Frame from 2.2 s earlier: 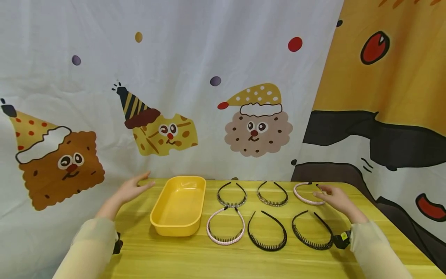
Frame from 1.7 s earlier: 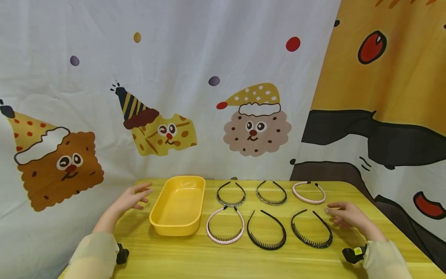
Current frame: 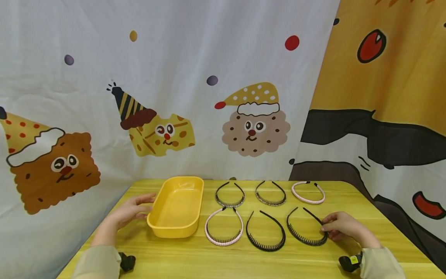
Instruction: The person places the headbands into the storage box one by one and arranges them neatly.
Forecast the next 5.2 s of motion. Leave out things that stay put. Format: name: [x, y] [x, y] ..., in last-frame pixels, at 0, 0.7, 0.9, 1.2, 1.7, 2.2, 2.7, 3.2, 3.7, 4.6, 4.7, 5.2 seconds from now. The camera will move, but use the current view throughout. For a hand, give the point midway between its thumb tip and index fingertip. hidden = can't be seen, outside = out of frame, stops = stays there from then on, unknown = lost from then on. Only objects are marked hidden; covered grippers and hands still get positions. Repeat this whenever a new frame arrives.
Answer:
black toothed headband: [307, 227] [307, 228] [308, 227] [310, 228] [309, 222] [307, 219] [308, 210] [304, 207] [297, 205] [286, 202] [284, 201] [275, 201]
right hand: [324, 228] [323, 226] [323, 226] [325, 224] [325, 219] [325, 216] [324, 206] [319, 201] [313, 199] [299, 195] [297, 194] [289, 193]

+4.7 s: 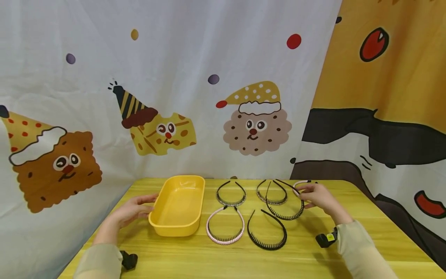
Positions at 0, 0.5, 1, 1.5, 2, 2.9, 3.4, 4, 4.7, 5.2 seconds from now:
black toothed headband: [285, 200] [276, 200] [273, 201] [268, 200] [259, 199] [244, 197] [234, 195] [223, 191] [207, 185] [199, 184]
right hand: [299, 193] [290, 192] [286, 193] [280, 191] [271, 191] [257, 189] [247, 187] [236, 183] [222, 178] [212, 177]

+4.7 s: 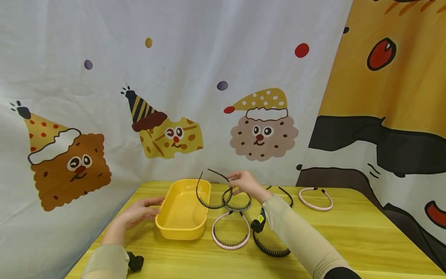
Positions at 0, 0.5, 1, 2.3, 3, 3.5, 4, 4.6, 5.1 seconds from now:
black toothed headband: [214, 189] [205, 188] [199, 187] [188, 193] [187, 196] [186, 199] [186, 200] [188, 210] [188, 210]
right hand: [228, 182] [219, 181] [212, 181] [201, 187] [200, 189] [199, 192] [199, 192] [200, 191] [213, 183]

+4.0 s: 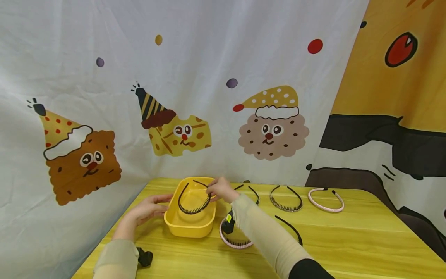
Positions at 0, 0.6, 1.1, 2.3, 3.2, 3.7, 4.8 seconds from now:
black toothed headband: [194, 198] [196, 208] stops
right hand: [207, 190] [208, 190] [221, 182] [279, 170] [329, 182] [350, 194] [342, 207]

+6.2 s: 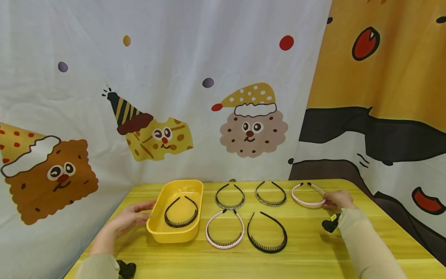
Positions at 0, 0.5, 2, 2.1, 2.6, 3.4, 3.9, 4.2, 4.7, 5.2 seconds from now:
pink headband with black tips: [308, 195] [310, 192] [289, 188] [288, 187] [283, 187] [276, 186] [273, 186] [270, 186] [266, 187] [257, 188]
right hand: [327, 199] [328, 198] [306, 191] [305, 190] [300, 188] [294, 186] [291, 186] [288, 185] [282, 186] [274, 186]

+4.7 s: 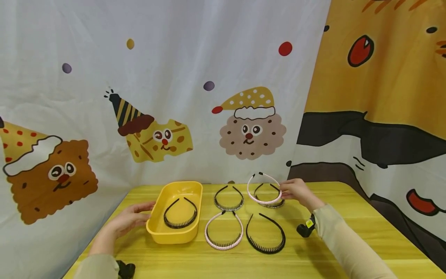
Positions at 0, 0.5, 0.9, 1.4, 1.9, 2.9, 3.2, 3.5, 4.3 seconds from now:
pink headband with black tips: [265, 188] [256, 189] [252, 189] [243, 188] [233, 190] [218, 187] [211, 188] [207, 190] [197, 194]
right hand: [280, 187] [272, 187] [268, 188] [259, 187] [249, 188] [233, 184] [227, 185] [223, 186] [212, 190]

